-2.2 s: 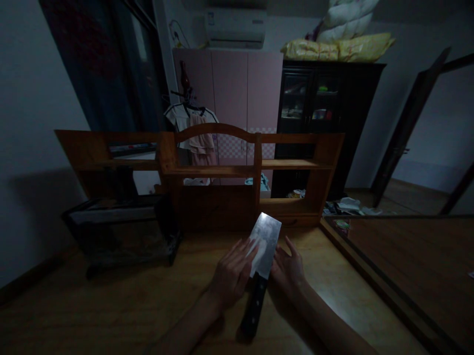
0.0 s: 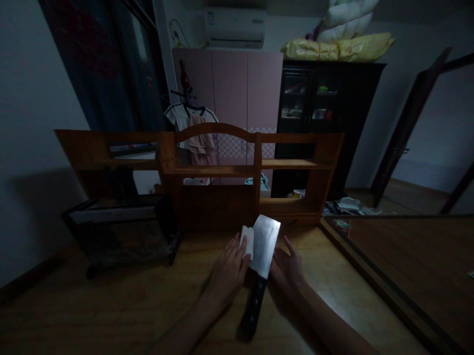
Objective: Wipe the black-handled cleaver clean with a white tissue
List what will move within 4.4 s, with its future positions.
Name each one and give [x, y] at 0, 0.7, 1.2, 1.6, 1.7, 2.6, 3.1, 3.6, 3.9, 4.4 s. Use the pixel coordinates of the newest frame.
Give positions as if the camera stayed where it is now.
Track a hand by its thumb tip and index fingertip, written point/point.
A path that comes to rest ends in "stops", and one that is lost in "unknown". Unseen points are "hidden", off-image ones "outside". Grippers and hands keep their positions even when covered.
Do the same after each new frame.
black-handled cleaver: [261, 260] [262, 261] [260, 261] [261, 261] [261, 259] [261, 260] [260, 262] [255, 268] stops
white tissue: [247, 242] [254, 245] [262, 255] [246, 241] [246, 238] [262, 254] [256, 248] [263, 243] [248, 236] [267, 228]
left hand: [249, 257]/[250, 237] [255, 263]/[259, 243] [264, 277]/[272, 255] [249, 259]/[249, 237] [250, 259]/[249, 235] [262, 276]/[266, 249] [256, 268]/[261, 247] [264, 261]/[269, 244] [249, 245]/[251, 233] [269, 239]/[269, 224]
right hand: [281, 239]/[268, 239] [281, 239]/[268, 239] [280, 239]/[271, 240] [280, 239]/[270, 241] [281, 239]/[269, 238] [280, 238]/[270, 239] [280, 239]/[268, 240] [273, 240]/[262, 241] [273, 238]/[262, 247] [276, 239]/[264, 245]

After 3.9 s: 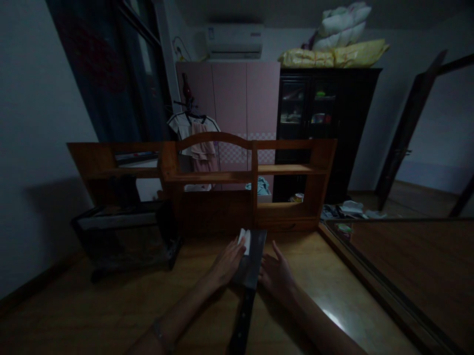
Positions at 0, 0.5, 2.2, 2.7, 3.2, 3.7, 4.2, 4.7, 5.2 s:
black-handled cleaver: [250, 273] [252, 275] [254, 269] [253, 270] [254, 270] [258, 264] stops
white tissue: [245, 241] [264, 233] [265, 245] [255, 246] [260, 256] [263, 259] [269, 264] [261, 255] [263, 261]
left hand: [246, 250]/[249, 238] [265, 244]/[266, 229] [270, 265]/[271, 241] [260, 267]/[261, 243] [264, 275]/[266, 249] [267, 285]/[270, 256] [273, 298]/[279, 267] [264, 276]/[268, 253] [264, 285]/[270, 258]
right hand: [269, 243]/[258, 252] [272, 243]/[260, 250] [273, 244]/[261, 244] [270, 244]/[258, 245] [272, 245]/[261, 244] [279, 242]/[269, 244] stops

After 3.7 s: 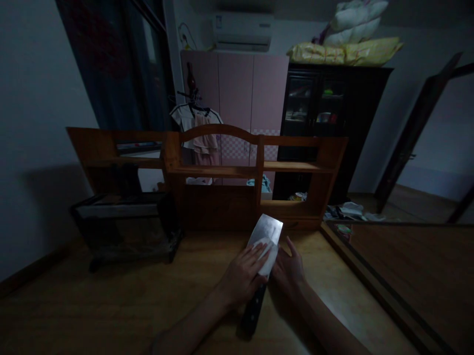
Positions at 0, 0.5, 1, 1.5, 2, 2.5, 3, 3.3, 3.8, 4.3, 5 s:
white tissue: [267, 255] [273, 262] [265, 252] [267, 257] [268, 269] [259, 248] [274, 252] [270, 232] [278, 224] [267, 218] [276, 220]
left hand: [270, 282]/[274, 253] [277, 295]/[283, 264] [267, 273]/[271, 250] [268, 282]/[274, 256] [263, 278]/[275, 273] [256, 265]/[263, 245] [271, 266]/[281, 249] [271, 247]/[274, 229] [282, 238]/[281, 221] [273, 229]/[270, 212] [285, 236]/[280, 216]

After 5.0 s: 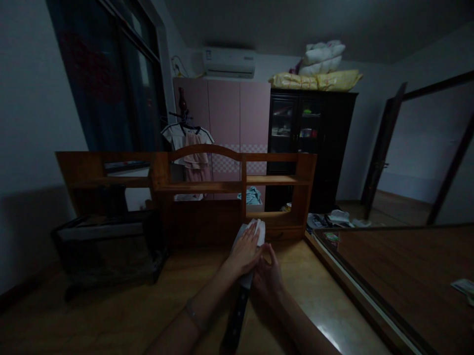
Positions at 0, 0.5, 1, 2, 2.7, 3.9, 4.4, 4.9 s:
white tissue: [258, 232] [243, 224] [259, 243] [244, 231] [257, 251] [237, 248] [253, 271] [237, 258]
left hand: [266, 246]/[262, 228] [253, 239]/[246, 219] [267, 263]/[263, 238] [250, 245]/[244, 225] [268, 275]/[264, 246] [248, 274]/[243, 243] [263, 309]/[261, 265] [243, 286]/[241, 253]

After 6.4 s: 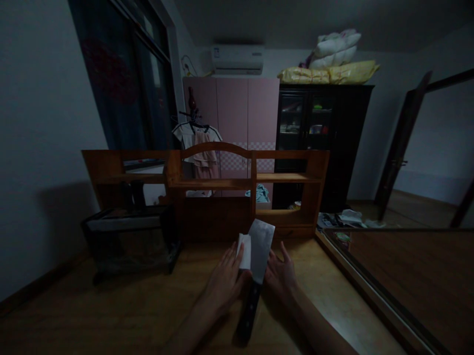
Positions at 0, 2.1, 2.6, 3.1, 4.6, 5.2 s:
white tissue: [244, 250] [265, 238] [256, 233] [268, 227] [248, 243] [256, 256]
left hand: [249, 272]/[245, 245] [272, 257]/[270, 234] [262, 253]/[259, 229] [274, 242]/[272, 224] [255, 261]/[251, 237] [268, 283]/[265, 251]

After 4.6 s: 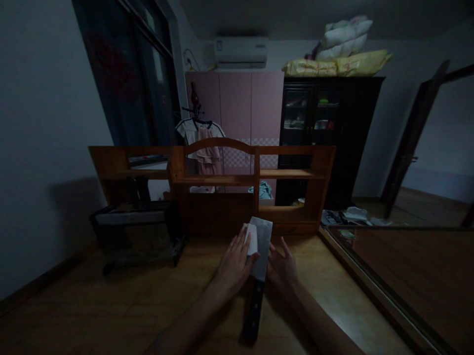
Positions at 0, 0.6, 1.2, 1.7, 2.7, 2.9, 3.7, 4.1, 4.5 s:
black-handled cleaver: [259, 263] [258, 263] [255, 259] [259, 264] [257, 263] [255, 263] [258, 265] [257, 264] [247, 273]
white tissue: [251, 239] [259, 252] [268, 273] [250, 264] [250, 245] [246, 246] [250, 256] [248, 247] [254, 256]
left hand: [258, 256]/[254, 233] [270, 278]/[268, 247] [273, 308]/[274, 269] [252, 291]/[253, 258] [254, 267]/[253, 240] [250, 265]/[248, 238] [252, 270]/[258, 250] [249, 264]/[252, 242] [257, 285]/[258, 250]
right hand: [278, 239]/[261, 236] [280, 239]/[264, 237] [279, 240]/[264, 237] [280, 239]/[263, 237] [276, 239]/[261, 238] [273, 239]/[258, 238] [272, 242]/[260, 242] [273, 241]/[258, 241] [267, 242]/[248, 247]

